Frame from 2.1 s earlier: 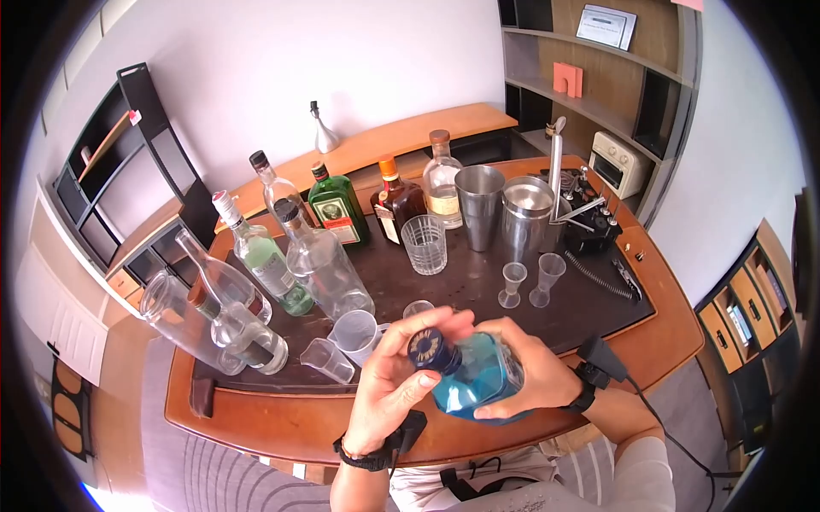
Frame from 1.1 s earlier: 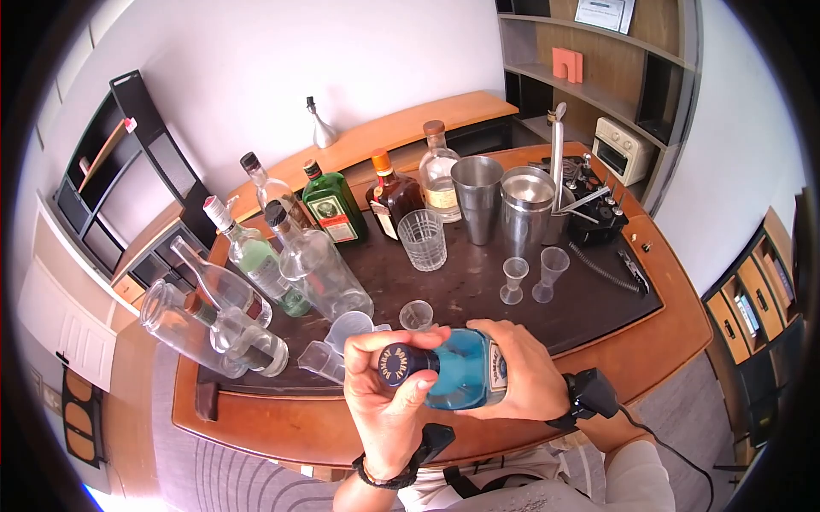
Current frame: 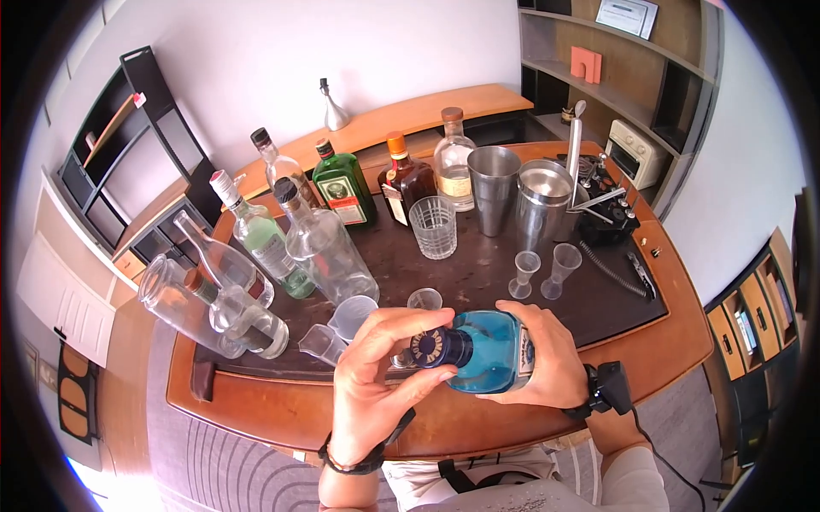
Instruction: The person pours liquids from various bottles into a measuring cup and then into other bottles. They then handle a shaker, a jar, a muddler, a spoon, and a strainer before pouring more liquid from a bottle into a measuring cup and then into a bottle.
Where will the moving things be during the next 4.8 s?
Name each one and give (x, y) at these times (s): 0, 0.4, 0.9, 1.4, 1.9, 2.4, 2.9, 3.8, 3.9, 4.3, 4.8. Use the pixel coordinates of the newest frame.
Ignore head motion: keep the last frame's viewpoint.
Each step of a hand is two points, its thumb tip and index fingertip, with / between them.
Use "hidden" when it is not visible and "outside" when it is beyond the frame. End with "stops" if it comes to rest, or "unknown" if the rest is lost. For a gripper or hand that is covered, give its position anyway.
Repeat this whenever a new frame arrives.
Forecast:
blue Bombay Sapphire gin bottle: (487, 352) (487, 355) (480, 356) (500, 339) (507, 336) (520, 325) (537, 331) (548, 326) (547, 324) (547, 321) (553, 317)
dark blue bottle cap: (433, 347) (427, 351) (395, 344) (272, 389) (302, 395) (332, 400) hidden hidden hidden hidden (345, 373)
small clear square measuring cup: (323, 346) (323, 346) (323, 346) (323, 346) (327, 348) (342, 373) (465, 337) stops
left hand: (460, 376)/(442, 317) (470, 367)/(429, 311) (427, 364)/(392, 311) (256, 365)/(268, 370) (342, 363)/(318, 337) (358, 396)/(343, 367) (470, 366)/(455, 328) (475, 353)/(463, 324) (476, 353)/(464, 325) (465, 365)/(442, 319) (369, 354)/(371, 344)
right hand: (483, 388)/(502, 304) (481, 392)/(496, 311) (479, 394)/(494, 311) (491, 384)/(513, 298) (496, 383)/(522, 294) (506, 374)/(535, 283) (537, 369)/(551, 286) (558, 353)/(552, 284) (558, 351)/(551, 282) (564, 344)/(551, 279) (574, 341)/(546, 274)

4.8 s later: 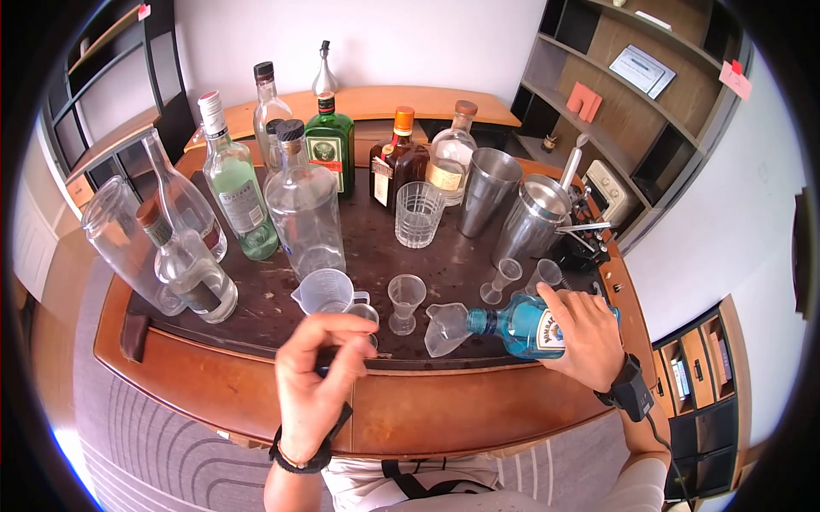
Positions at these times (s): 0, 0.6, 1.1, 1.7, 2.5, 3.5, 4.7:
blue Bombay Sapphire gin bottle: (538, 326) (541, 323) (537, 322) (539, 322) (539, 318) (537, 322) (463, 226)
dark blue bottle cap: (328, 358) (266, 314) (263, 317) (267, 309) (255, 315) (251, 315) (250, 320)
left hand: (361, 339)/(365, 328) (243, 284)/(253, 273) (238, 284)/(246, 273) (245, 282)/(253, 273) (228, 286)/(238, 278) (230, 289)/(239, 277) (224, 292)/(234, 286)
right hand: (549, 353)/(544, 284) (552, 351)/(542, 282) (554, 348)/(538, 280) (554, 348)/(537, 280) (554, 341)/(534, 278) (549, 353)/(536, 280) (445, 245)/(483, 186)

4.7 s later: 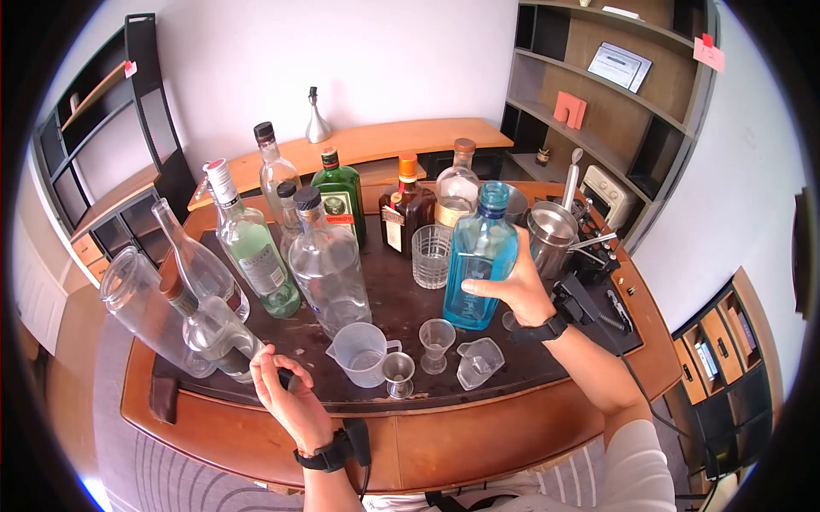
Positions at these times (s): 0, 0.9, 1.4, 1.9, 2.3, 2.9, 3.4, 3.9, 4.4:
blue Bombay Sapphire gin bottle: (480, 266) (457, 282) stops
small clear square measuring cup: (479, 362) (479, 362) (479, 362) (477, 362) (486, 374) (516, 360) (546, 304) (519, 227) (513, 214)
left hand: (260, 356)/(269, 349) (262, 357)/(267, 347) (265, 354)/(273, 346) (266, 355)/(270, 345) (267, 354)/(273, 343) (269, 352)/(277, 341) (274, 349)/(286, 343) stops
right hand: (466, 287)/(493, 224) (451, 310)/(461, 244) (504, 338)/(494, 289) (470, 390)/(471, 341) (480, 395)/(479, 354) (506, 392)/(510, 327) (532, 338)/(543, 266) (509, 259)/(516, 200) (505, 247)/(507, 186)

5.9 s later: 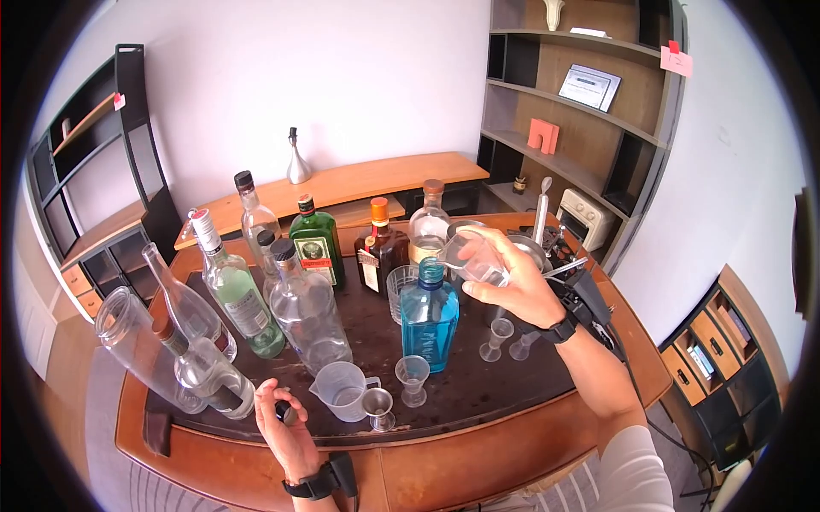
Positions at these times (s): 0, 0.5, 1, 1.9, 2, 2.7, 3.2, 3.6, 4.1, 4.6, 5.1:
right hand: (468, 291)/(463, 228) (469, 288)/(462, 226) (469, 286)/(457, 224) (470, 284)/(452, 223) (470, 285)/(451, 223) (469, 286)/(452, 224) (469, 287)/(451, 224) (467, 290)/(448, 223) stops

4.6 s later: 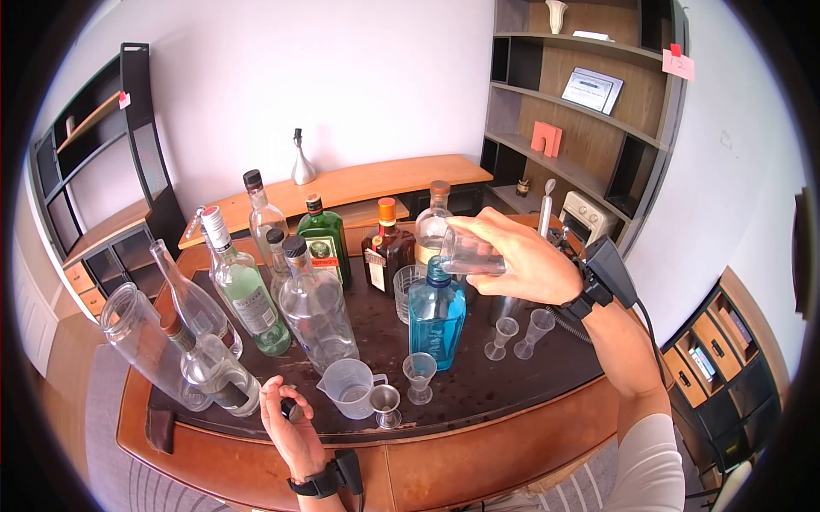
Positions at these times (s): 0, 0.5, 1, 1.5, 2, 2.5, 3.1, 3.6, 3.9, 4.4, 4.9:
dark blue bottle cap: (292, 410) (292, 409) (292, 409) (292, 408) (293, 407) (292, 408) (330, 391) (455, 368) (472, 369) (439, 265) (434, 269)
small clear square measuring cup: (471, 251) (471, 252) (469, 251) (463, 254) (459, 253) (470, 247) (505, 346) (496, 376) (500, 378) (502, 372) (503, 362)
right hand: (473, 286)/(455, 220) (472, 285)/(453, 222) (470, 285)/(452, 222) (476, 278)/(446, 222) (469, 276)/(449, 228) (473, 276)/(468, 222) (503, 364)/(499, 316) (496, 405)/(485, 351) (498, 408)/(486, 353) (499, 402)/(492, 347) (499, 388)/(492, 341)

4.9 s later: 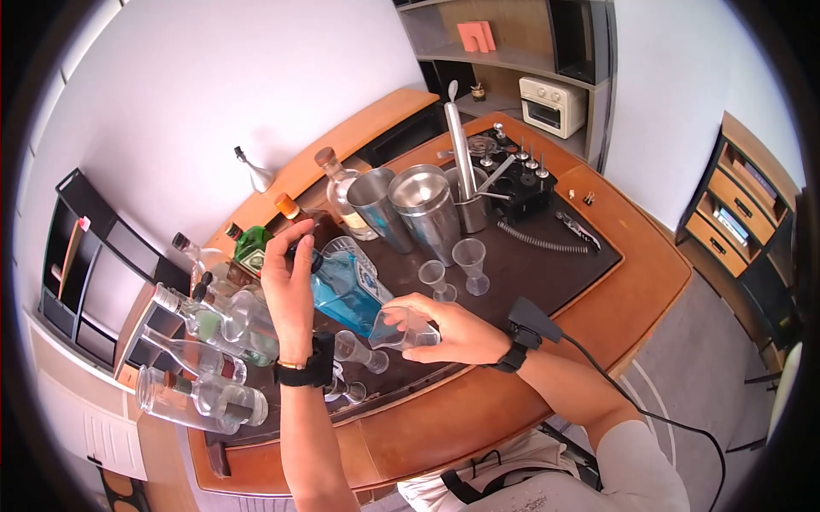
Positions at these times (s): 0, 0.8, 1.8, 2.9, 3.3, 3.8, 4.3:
left hand: (308, 240)/(306, 225) (312, 252)/(264, 220) (418, 375)/(427, 346) (436, 397)/(454, 360) (394, 371)/(412, 344) (255, 372)/(259, 356) (435, 376)/(430, 360)
right hand: (407, 357)/(388, 307) (416, 347)/(401, 309) (464, 419)/(369, 390) (415, 328)/(400, 305) (366, 325)/(354, 306) (378, 328)/(366, 322) (385, 315)/(377, 303)

